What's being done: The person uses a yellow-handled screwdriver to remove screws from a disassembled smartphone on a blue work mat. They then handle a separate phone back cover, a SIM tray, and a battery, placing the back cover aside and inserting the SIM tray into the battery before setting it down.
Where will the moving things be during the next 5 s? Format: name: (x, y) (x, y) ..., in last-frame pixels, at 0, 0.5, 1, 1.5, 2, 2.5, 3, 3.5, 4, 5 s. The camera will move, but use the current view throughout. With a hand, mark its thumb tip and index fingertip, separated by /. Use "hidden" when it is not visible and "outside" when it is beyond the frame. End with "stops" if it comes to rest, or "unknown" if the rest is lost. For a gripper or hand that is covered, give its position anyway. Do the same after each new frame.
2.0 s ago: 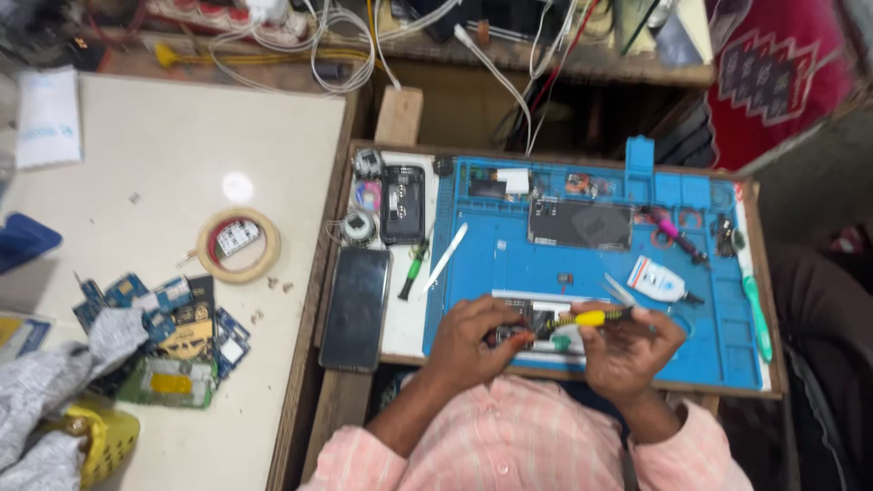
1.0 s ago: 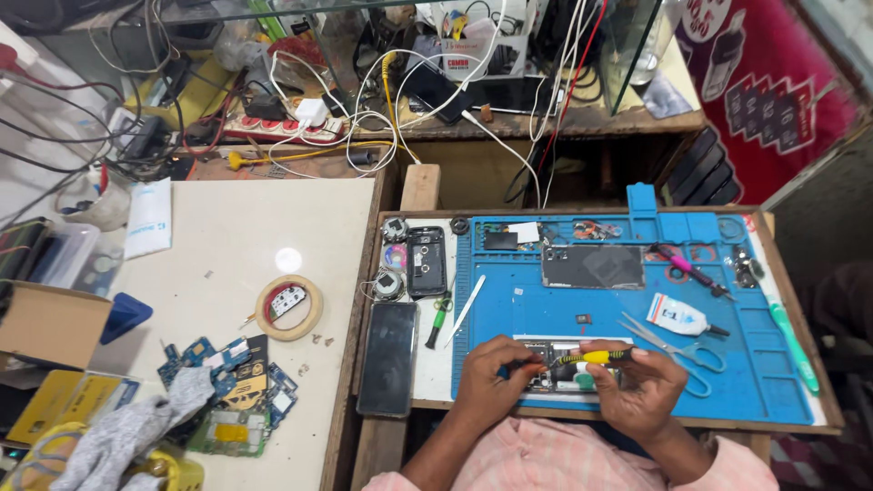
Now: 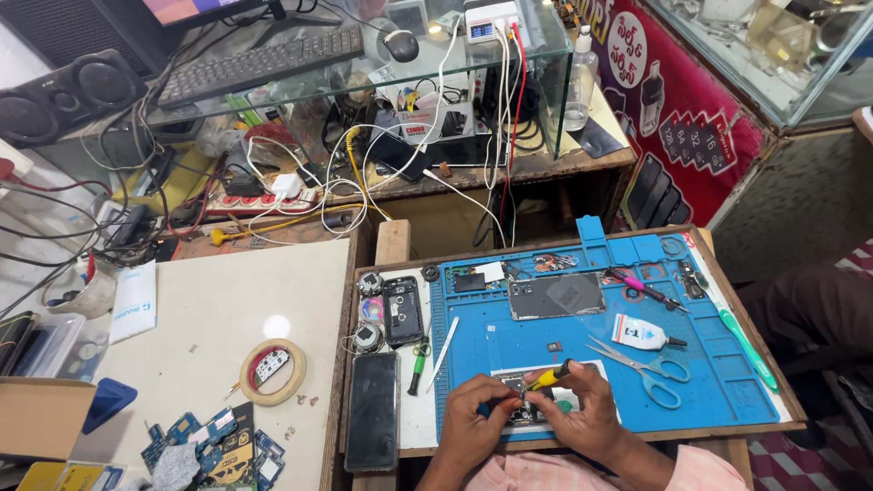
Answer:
yellow-handled screwdriver: (544, 381) (550, 369) (552, 360) (553, 420) (662, 371) (674, 372) (693, 419) (683, 421) (684, 425) (710, 421)
disassembled smartphone: (537, 402) (537, 402) (537, 402) (537, 402) (537, 402) (552, 418) (546, 423) (544, 427) (544, 429) (555, 426)
left hand: (518, 401)/(512, 392) (521, 393)/(517, 387) (526, 383)/(520, 376) (524, 448)/(516, 434) (512, 467)/(501, 390) (512, 462)/(502, 393) (507, 467)/(499, 402) (505, 474)/(498, 405) (504, 478)/(496, 407) (520, 476)/(510, 390)
right hand: (533, 397)/(571, 364) (535, 389)/(572, 350) (542, 379)/(573, 339) (538, 441)/(578, 401) (626, 385)/(704, 357) (640, 383)/(712, 355) (658, 427)/(737, 410) (651, 432)/(728, 408) (652, 437)/(728, 412) (675, 432)/(758, 407)

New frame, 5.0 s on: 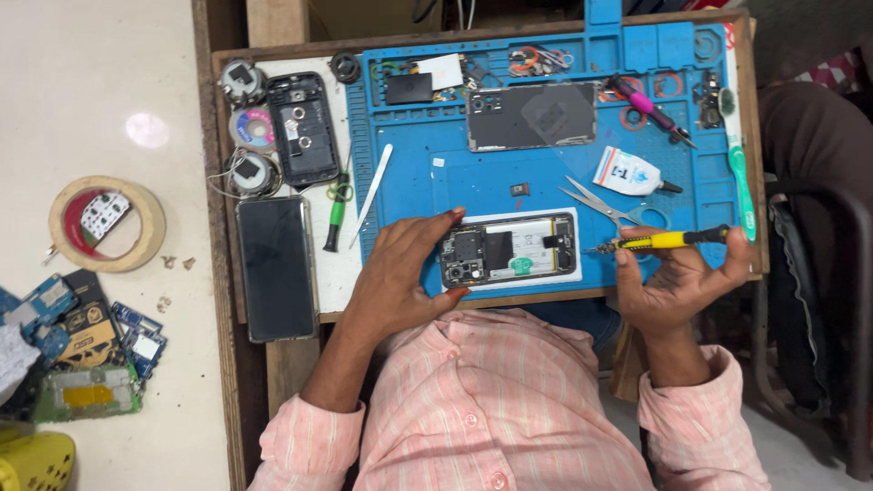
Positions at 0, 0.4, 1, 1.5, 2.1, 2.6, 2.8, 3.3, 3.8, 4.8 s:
yellow-handled screwdriver: (667, 240) (675, 237) (682, 236) (681, 235) (682, 232) (678, 227) (674, 222) (670, 212) (689, 198) (712, 213)
left hand: (460, 294)/(458, 210) (468, 293)/(466, 209) (467, 295)/(469, 215) (469, 296)/(472, 216) (466, 294)/(467, 211) (466, 292)/(460, 197) (463, 292)/(456, 194) (461, 288)/(450, 188) (463, 283)/(448, 181) (461, 292)/(465, 219)
right hand: (623, 248)/(729, 230) (627, 245)/(740, 230) (635, 246)/(753, 237) (634, 243)/(752, 233) (637, 244)/(751, 232) (632, 237)/(743, 222) (629, 235)/(738, 215) (625, 224)/(727, 202) (645, 215)/(749, 192) (663, 233)/(772, 220)

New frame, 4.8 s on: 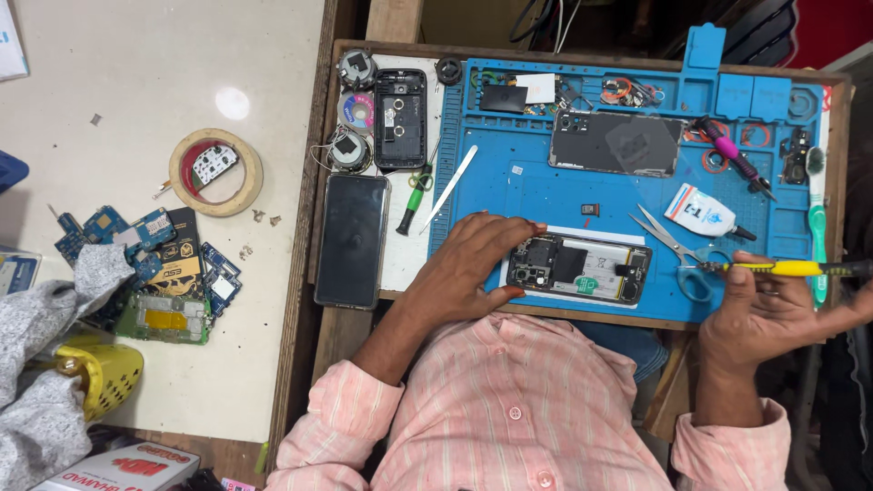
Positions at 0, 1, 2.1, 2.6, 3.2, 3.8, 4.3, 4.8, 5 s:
yellow-handled screwdriver: (795, 269) (807, 266) (791, 271) (782, 267) (735, 255) (689, 219) (712, 220) (723, 231) (731, 217)
disassembled smartphone: (578, 269) (573, 264) (571, 266) (566, 265) (576, 262) (566, 249) (560, 242) (582, 281) (582, 281)
left hand: (519, 299)/(539, 228) (516, 294)/(525, 216) (508, 297)/(517, 234) (504, 295)/(509, 232) (550, 305)/(593, 242) (558, 272)/(595, 232) (570, 273)/(603, 232) (388, 173)/(455, 92) (404, 168)/(415, 116)
right hand: (736, 280)/(865, 287) (755, 266)/outside (742, 268)/(872, 279) (733, 265)/(859, 276) (687, 258)/(801, 261) (650, 229)/(745, 210) (670, 229)/(771, 208) (681, 240)/(785, 221) (691, 225)/(795, 208)

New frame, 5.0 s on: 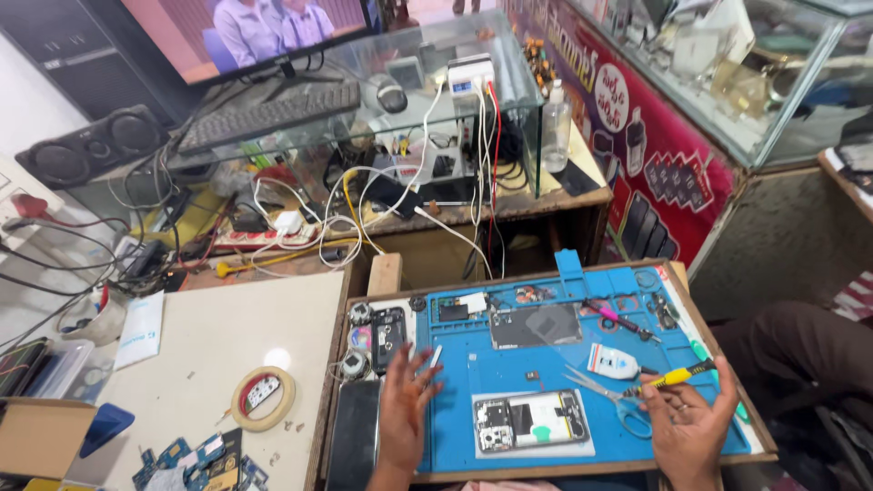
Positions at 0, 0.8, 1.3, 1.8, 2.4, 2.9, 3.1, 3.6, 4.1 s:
yellow-handled screwdriver: (675, 376) (718, 376) (737, 394) (666, 337) (584, 387) (576, 389) (579, 392) (584, 389) (577, 394)
left hand: (400, 379)/(409, 344) (472, 475)/(459, 464) outside/(468, 490) (502, 381)/(494, 402) (542, 414)/(535, 392) (545, 414)/(539, 398) (543, 417)/(537, 401) stops
right hand: (649, 390)/(716, 358) (695, 380)/(756, 354) (713, 398)/(782, 375) (658, 352)/(692, 318) (570, 397)/(610, 361) (562, 399)/(604, 364) (564, 404)/(608, 371) (569, 402)/(612, 367) (564, 408)/(603, 376)

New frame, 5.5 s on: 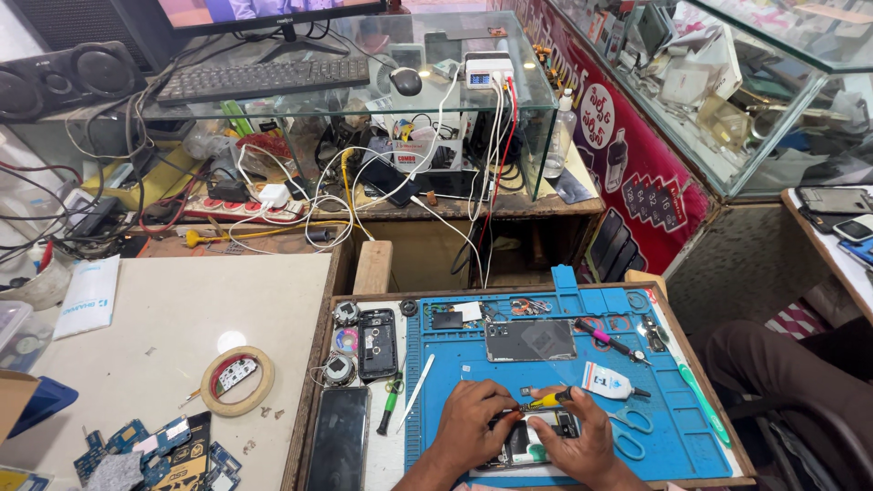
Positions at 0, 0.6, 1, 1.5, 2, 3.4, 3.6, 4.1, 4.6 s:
left hand: (516, 418)/(514, 408) (515, 424)/(512, 414) (515, 426)/(512, 416) (515, 427)/(513, 419) (514, 426)/(513, 418) (514, 433)/(514, 421) stops

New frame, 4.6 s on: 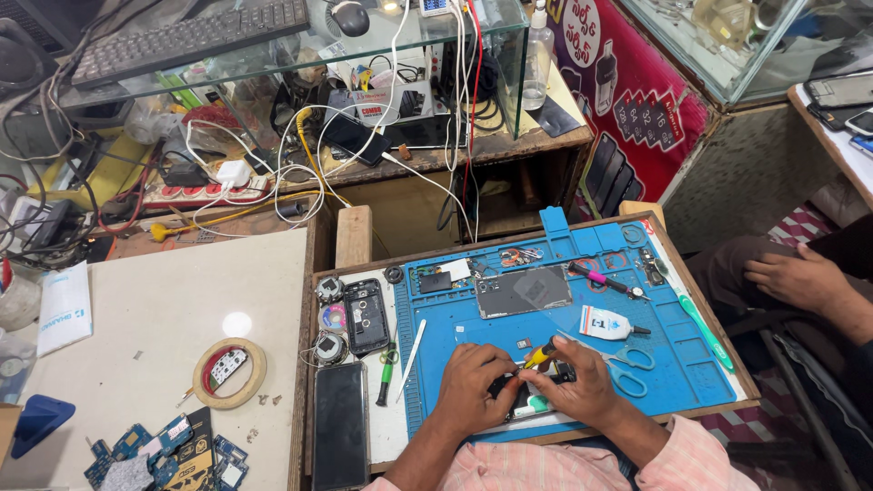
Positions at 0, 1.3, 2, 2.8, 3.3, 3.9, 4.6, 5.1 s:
yellow-handled screwdriver: (537, 356) (533, 350) (514, 347) (509, 360) (606, 336) (651, 361) (623, 363) (624, 364)
left hand: (515, 384)/(514, 371) (516, 380)/(512, 371) (505, 370)/(499, 361) (494, 382)/(491, 370) (507, 382)/(508, 378) (450, 375)/(455, 371) (474, 459)/(453, 387) (477, 460)/(461, 395)
right hand: (525, 377)/(556, 338) (550, 357)/(552, 329) (531, 351)/(524, 322) (500, 389)/(514, 351) (586, 351)/(641, 316) (626, 367)/(697, 347) (604, 372)/(662, 348) (603, 373)/(662, 348)

